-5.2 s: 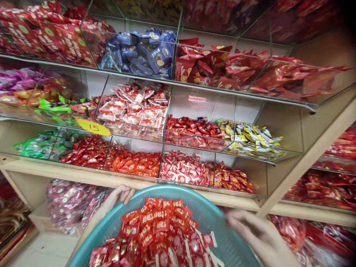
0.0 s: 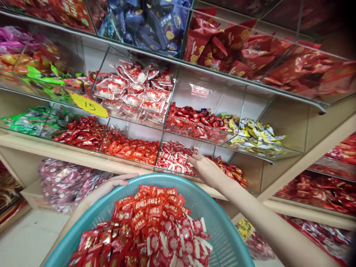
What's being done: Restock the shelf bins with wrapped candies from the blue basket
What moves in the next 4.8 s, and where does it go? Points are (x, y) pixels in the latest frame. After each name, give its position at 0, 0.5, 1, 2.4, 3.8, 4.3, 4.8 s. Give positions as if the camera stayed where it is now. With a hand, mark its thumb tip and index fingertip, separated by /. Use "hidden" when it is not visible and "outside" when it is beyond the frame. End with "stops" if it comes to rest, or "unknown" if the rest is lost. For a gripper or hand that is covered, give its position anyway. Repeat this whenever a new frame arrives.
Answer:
right hand: (194, 167)/(190, 169) (181, 157)/(180, 159) (177, 194)/(178, 190) (171, 179)/(172, 181) (196, 227)/(194, 224) (195, 238)/(189, 231) (187, 170)/(187, 169)

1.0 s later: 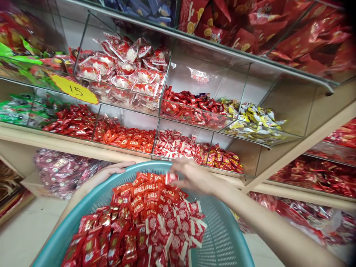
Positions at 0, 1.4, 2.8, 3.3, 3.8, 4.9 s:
right hand: (173, 180)/(174, 176) (167, 166)/(168, 168) (191, 209)/(189, 207) (190, 218)/(184, 213) (183, 157)/(183, 156) (161, 216)/(162, 210)

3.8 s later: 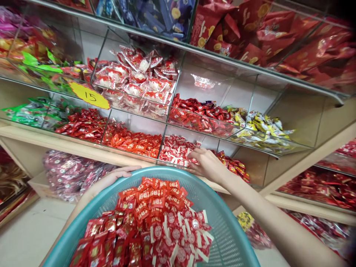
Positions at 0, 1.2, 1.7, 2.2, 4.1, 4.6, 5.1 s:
handful of red and white candies: hidden hidden (168, 248) (164, 247) (178, 151) hidden hidden
right hand: (190, 163)/(190, 163) (167, 224)/(168, 217) (163, 254)/(168, 251) (157, 256)/(165, 255) (171, 151)/(173, 148) (181, 144)/(180, 147) (184, 148)/(184, 155)

